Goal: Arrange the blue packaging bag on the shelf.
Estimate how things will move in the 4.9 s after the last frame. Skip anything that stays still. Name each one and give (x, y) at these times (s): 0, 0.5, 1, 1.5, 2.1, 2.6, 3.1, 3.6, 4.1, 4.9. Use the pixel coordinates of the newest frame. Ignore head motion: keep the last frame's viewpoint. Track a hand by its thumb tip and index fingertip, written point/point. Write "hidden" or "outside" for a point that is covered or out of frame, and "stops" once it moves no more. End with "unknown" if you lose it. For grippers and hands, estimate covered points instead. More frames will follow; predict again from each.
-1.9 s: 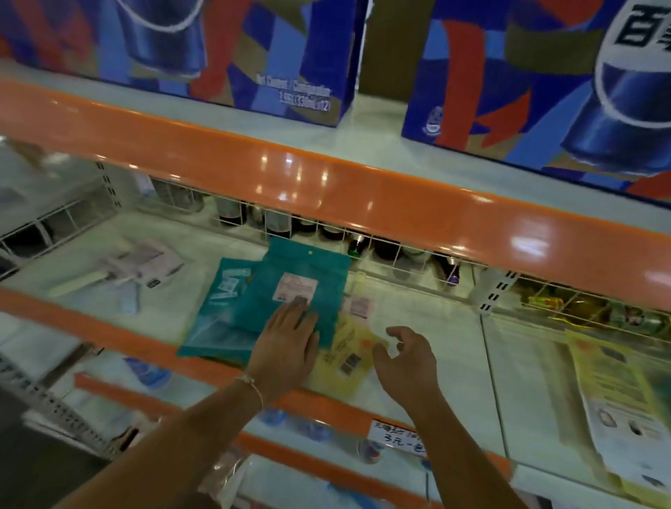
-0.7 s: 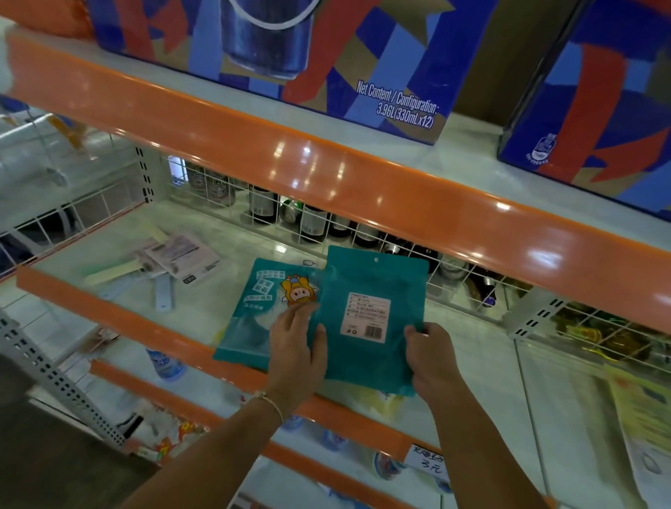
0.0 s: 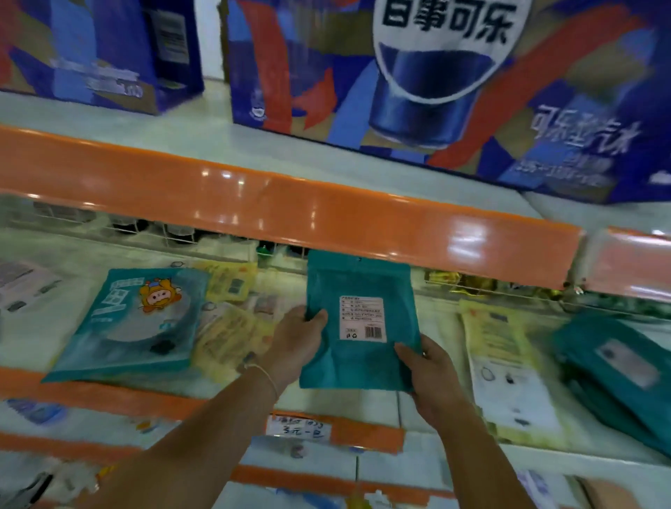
teal packaging bag with white label: (359, 320) (551, 344) (618, 369) (610, 365) stops
yellow and white packet: (229, 341) (229, 341) (229, 341) (229, 341) (229, 341) (236, 350) (242, 351) (297, 335) (407, 362) (491, 370)
left hand: (323, 307)/(330, 314) (521, 328)/(500, 304) (588, 355)/(568, 331) (543, 345)/(526, 318) (336, 316)/(328, 301) (204, 341)/(202, 353) (201, 349)/(196, 366) (275, 316)/(278, 322) (402, 322)/(395, 335) (462, 349)/(454, 335)
right hand: (396, 346)/(390, 336) (613, 381)/(612, 376) outside (626, 364)/(645, 355) (400, 316)/(406, 305) (257, 335)/(275, 318) (269, 355)/(255, 338) (333, 351)/(319, 327) (431, 346)/(426, 341) (531, 354)/(535, 358)

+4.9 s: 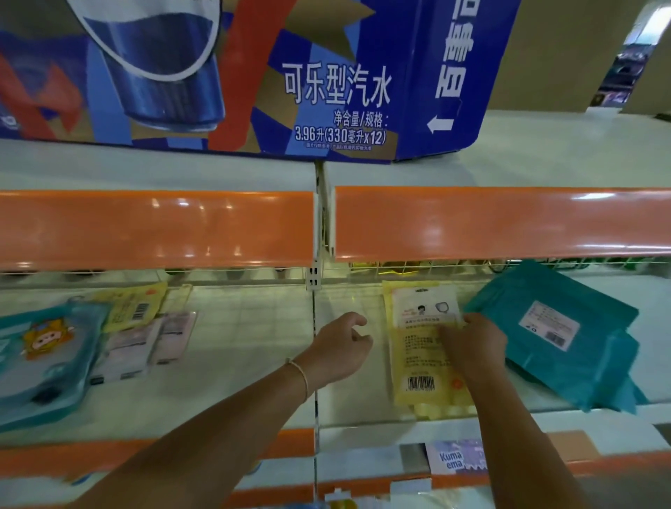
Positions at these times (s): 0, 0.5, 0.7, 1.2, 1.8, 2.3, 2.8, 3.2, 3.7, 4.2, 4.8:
teal packaging bag with cartoon figure: (37, 362) (37, 362) (37, 362) (37, 362) (47, 364) (52, 368) (177, 345) (360, 345) (509, 331) (550, 320) (551, 326)
yellow and white packet: (425, 346) (444, 338) stops
left hand: (371, 334)/(367, 320) (325, 331)/(325, 322) (268, 325)/(271, 316) (90, 339)/(97, 346) outside outside (122, 315)/(131, 316) (335, 313)/(317, 291) (453, 337)/(444, 307) (458, 330)/(449, 304) (399, 333)/(397, 323)
right hand: (446, 325)/(451, 327) (386, 312)/(396, 301) (331, 313)/(341, 302) (167, 323)/(182, 309) (63, 363)/(91, 339) (46, 363)/(60, 364) (196, 346)/(207, 344) (383, 349)/(390, 341) (531, 337)/(538, 341) (569, 319)/(582, 334) (456, 316)/(461, 310)

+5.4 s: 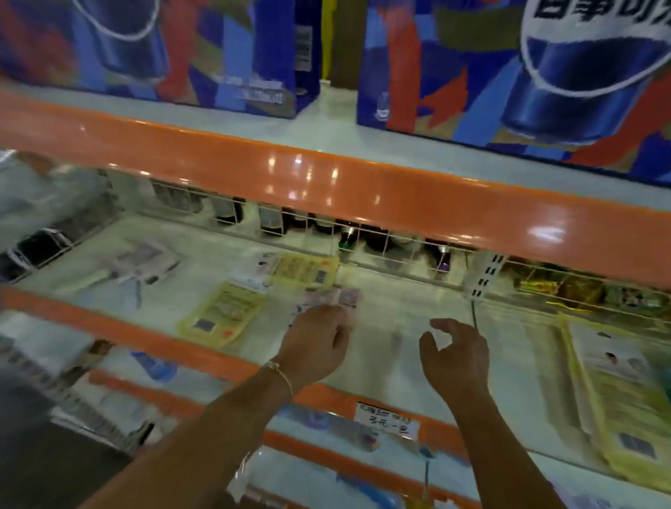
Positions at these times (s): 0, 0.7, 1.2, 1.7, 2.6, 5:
yellow and white packet: (297, 269) (297, 269) (297, 269) (297, 269) (297, 269) (285, 259)
green hand mirror in pink sleeve: (312, 302) (312, 302) (312, 302) (339, 314) (185, 269) (133, 265)
left hand: (345, 325)/(342, 330) (248, 314)/(252, 301) (280, 306)/(284, 306) (290, 295)/(296, 290) (146, 262)/(136, 273) (272, 282)/(273, 291)
right hand: (423, 336)/(427, 325) (318, 307)/(323, 301) (317, 281)/(328, 290) (343, 293)/(354, 290) (184, 254)/(194, 252) unknown

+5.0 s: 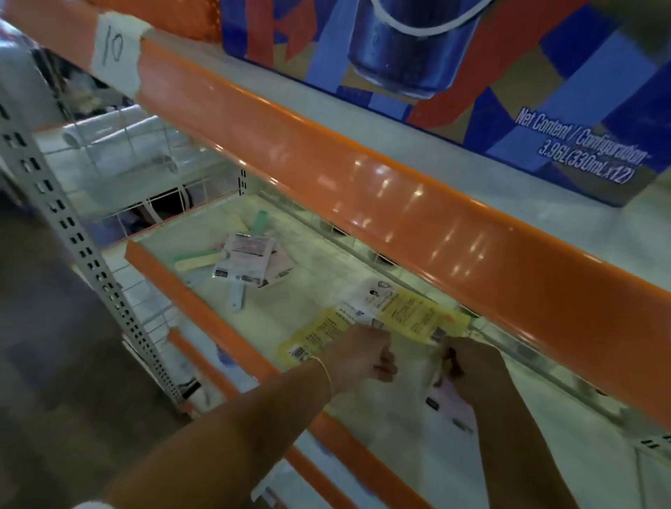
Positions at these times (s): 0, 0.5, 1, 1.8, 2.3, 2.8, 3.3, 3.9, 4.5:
yellow and white packet: (411, 313) (395, 352) (368, 409) outside outside outside stops
yellow and white packet: (320, 334) (320, 334) (320, 334) (320, 334) (320, 334) (320, 334) (320, 334) (320, 334) (341, 353)
left hand: (391, 337)/(389, 349) (362, 325)/(371, 327) (345, 363)/(356, 355) outside outside outside outside (353, 341)/(352, 353) (322, 326)/(324, 320)

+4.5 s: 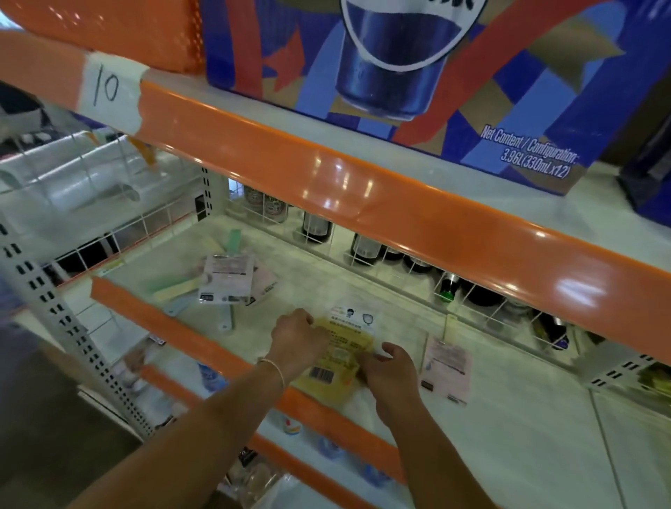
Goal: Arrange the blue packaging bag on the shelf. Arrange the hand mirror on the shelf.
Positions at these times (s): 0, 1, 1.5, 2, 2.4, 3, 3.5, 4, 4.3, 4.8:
yellow and white packet: (338, 355) (479, 387) outside outside outside outside outside outside hidden hidden
yellow hand mirror in pink sleeve: (447, 367) (447, 367) (447, 367) (447, 367) (447, 367) (445, 368) (444, 369) (443, 378) (412, 369) (294, 310)
left hand: (320, 332)/(318, 326) (467, 351)/(470, 368) outside/(638, 465) outside outside (497, 365)/(489, 345) (424, 354)/(421, 341) (423, 353)/(425, 355) (384, 337)/(385, 360) (245, 267)/(245, 284)
right hand: (356, 355)/(380, 345) (528, 408)/(515, 405) outside outside outside (578, 408)/(580, 393) (470, 370)/(480, 358) (466, 371)/(463, 381) (428, 358)/(424, 356) (307, 298)/(302, 296)

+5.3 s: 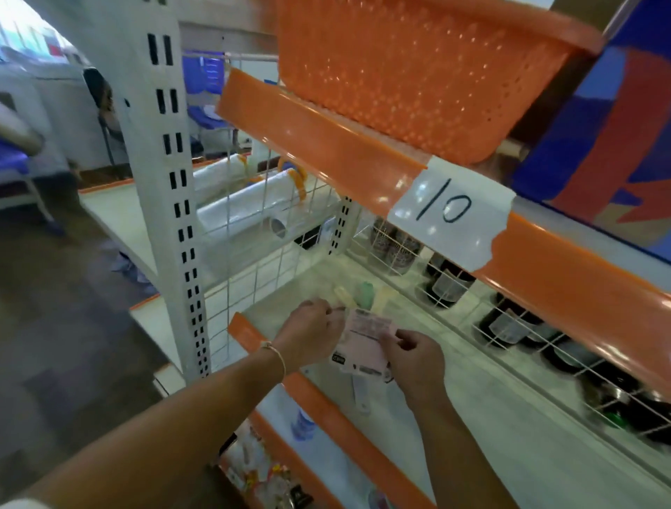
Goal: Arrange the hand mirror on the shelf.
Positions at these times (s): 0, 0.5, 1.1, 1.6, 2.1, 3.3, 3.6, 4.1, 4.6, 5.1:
green hand mirror in pink sleeve: (364, 294) (364, 294) (486, 369) (452, 382) (452, 382) (452, 382) (452, 382) (452, 382) (458, 388) (406, 337)
yellow hand mirror in pink sleeve: (363, 343) (369, 347) (466, 424) (441, 400) (325, 327) (341, 318) (340, 319) (342, 325) (345, 316) (346, 315)
pile of pastel hand mirrors: (360, 386) (360, 386) (459, 456) (435, 413) stops
left hand: (338, 313)/(330, 315) (362, 321)/(340, 322) (454, 391)/(430, 395) (418, 336)/(398, 356) (328, 292)/(333, 292) (327, 340)/(335, 309) (327, 343)/(333, 311) (327, 351)/(336, 322) (326, 351)/(347, 324) (323, 350)/(342, 333)
right hand: (381, 330)/(384, 342) (378, 345)/(400, 333) (489, 404)/(491, 430) (453, 377)/(453, 377) (350, 327)/(354, 323) (346, 354)/(342, 339) (345, 354)/(340, 338) (345, 351)/(349, 333) (436, 391)/(484, 395) (429, 330)/(403, 321)

